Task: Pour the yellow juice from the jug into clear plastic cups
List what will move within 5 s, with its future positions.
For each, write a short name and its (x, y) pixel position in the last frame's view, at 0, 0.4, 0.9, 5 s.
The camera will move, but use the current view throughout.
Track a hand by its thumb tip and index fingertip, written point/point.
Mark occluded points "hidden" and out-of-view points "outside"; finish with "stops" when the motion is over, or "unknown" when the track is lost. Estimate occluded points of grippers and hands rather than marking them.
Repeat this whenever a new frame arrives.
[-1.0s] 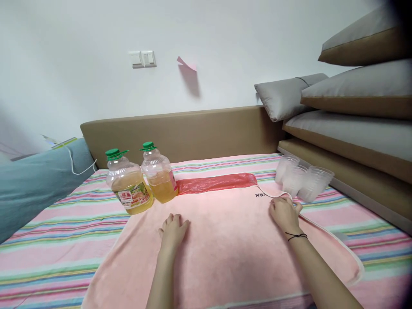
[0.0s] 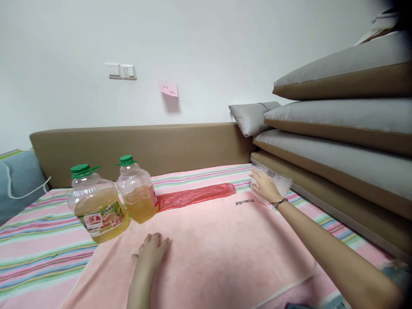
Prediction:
left hand: (164, 237)/(160, 236) (164, 236)/(160, 234) (167, 235)/(162, 231) (202, 238)/(185, 219)
right hand: (256, 184)/(250, 176) (262, 185)/(259, 173) (265, 184)/(262, 171) (214, 226)/(217, 206)

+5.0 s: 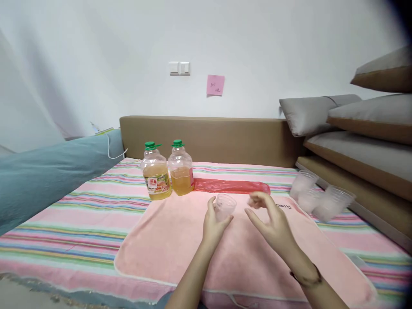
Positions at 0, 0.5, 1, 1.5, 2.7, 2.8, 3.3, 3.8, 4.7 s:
clear plastic cup: (223, 209) (233, 218) (230, 214) (220, 210) (237, 216) (238, 217) (228, 217) (233, 216) (233, 217)
clear plastic cup: (225, 205) (238, 216) (249, 208) (258, 218) hidden hidden (255, 216) stops
clear plastic cup: (224, 207) (234, 217) (231, 214) (221, 209) (244, 217) (250, 219) (285, 210) (274, 218) (276, 216)
left hand: (231, 218)/(217, 198) (236, 227)/(234, 206) (230, 225)/(226, 203) (227, 216)/(212, 197) (232, 226)/(237, 206) (233, 226)/(237, 206) (235, 218)/(225, 206) (241, 222)/(228, 203) (239, 223)/(227, 204)
right hand: (246, 209)/(251, 194) (243, 219)/(249, 201) (261, 208)/(269, 196) (255, 219)/(264, 197) (242, 225)/(246, 201) (245, 225)/(250, 200) (287, 209)/(311, 194) (268, 221)/(283, 200) (272, 221)/(287, 199)

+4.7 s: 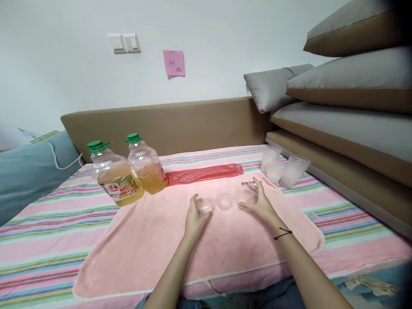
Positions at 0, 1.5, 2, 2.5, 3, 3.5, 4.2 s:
clear plastic cup: (205, 206) (204, 205) (222, 212) (276, 157) (273, 162) hidden hidden
clear plastic cup: (244, 196) (240, 195) (240, 195) (240, 195) (240, 195) (239, 192) (219, 212)
left hand: (210, 211)/(199, 194) (209, 208)/(198, 194) (226, 219)/(217, 199) (216, 213)/(211, 198) (205, 207)/(201, 194) (208, 211)/(204, 195) (216, 225)/(212, 202)
right hand: (240, 202)/(253, 178) (268, 156)/(276, 138) (228, 218)/(218, 194) (276, 158)/(272, 145) (264, 165)/(262, 154) (233, 199)/(245, 179) (219, 219)/(225, 193)

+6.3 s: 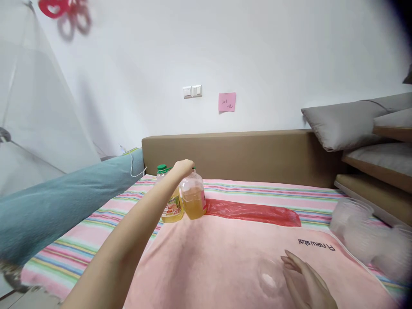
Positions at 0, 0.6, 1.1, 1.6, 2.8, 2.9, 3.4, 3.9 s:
juice jug with pink label: (192, 194) (195, 195) (198, 208) (203, 259) (199, 281) (199, 279) (202, 265) (200, 264)
green screw cap: hidden (194, 162) (197, 170) (199, 202) (198, 212) (198, 212) (197, 204) (195, 204)
left hand: (197, 171)/(195, 167) (195, 160)/(194, 164) (201, 164)/(198, 170) (214, 183)/(198, 197) (205, 229)/(191, 219) (205, 232)/(194, 222) (212, 217)/(201, 209) (211, 221)/(203, 210)
right hand: (290, 274)/(285, 258) (296, 271)/(293, 255) (295, 272)/(293, 256) (296, 274)/(294, 256) (180, 205)/(202, 202) (182, 202)/(204, 203) (186, 200)/(204, 199) (190, 205)/(200, 202)

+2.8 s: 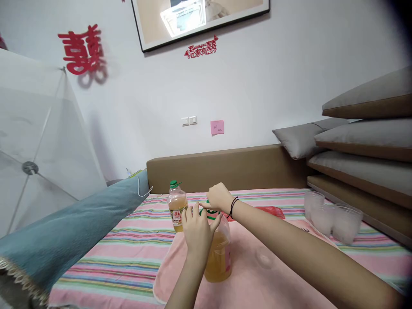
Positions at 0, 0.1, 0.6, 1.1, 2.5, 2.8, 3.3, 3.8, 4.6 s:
juice jug with pink label: (218, 249) (217, 247) (217, 243) (215, 245) (215, 244) (216, 244) (217, 240) (219, 240) (217, 247)
green screw cap: (211, 204) (211, 204) (210, 200) (208, 201) (208, 203) (215, 193) (299, 245) (301, 257) (282, 259)
left hand: (217, 214)/(207, 210) (217, 216)/(209, 211) (220, 209)/(211, 207) (219, 213)/(212, 208) (219, 212)/(212, 212) (220, 211)/(213, 213) (220, 209)/(213, 209) (221, 210)/(212, 203) (214, 216)/(209, 204)
right hand: (199, 202)/(212, 200) (200, 200)/(213, 201) (202, 200)/(212, 199) (204, 203)/(210, 203) (214, 202)/(204, 206) (221, 197)/(212, 193) (297, 248)/(299, 237) (301, 258)/(300, 244) (210, 223)/(204, 221)

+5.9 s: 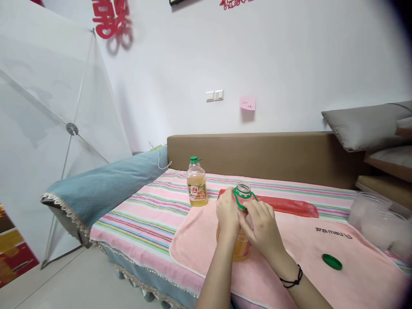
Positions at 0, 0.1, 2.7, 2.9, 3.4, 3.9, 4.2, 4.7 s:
right hand: (242, 213)/(241, 210) (242, 212)/(241, 210) (244, 209)/(242, 197) (237, 209)/(233, 195) (236, 217)/(236, 202) (241, 219)/(236, 202) (242, 220)/(236, 202) (249, 221)/(235, 199)

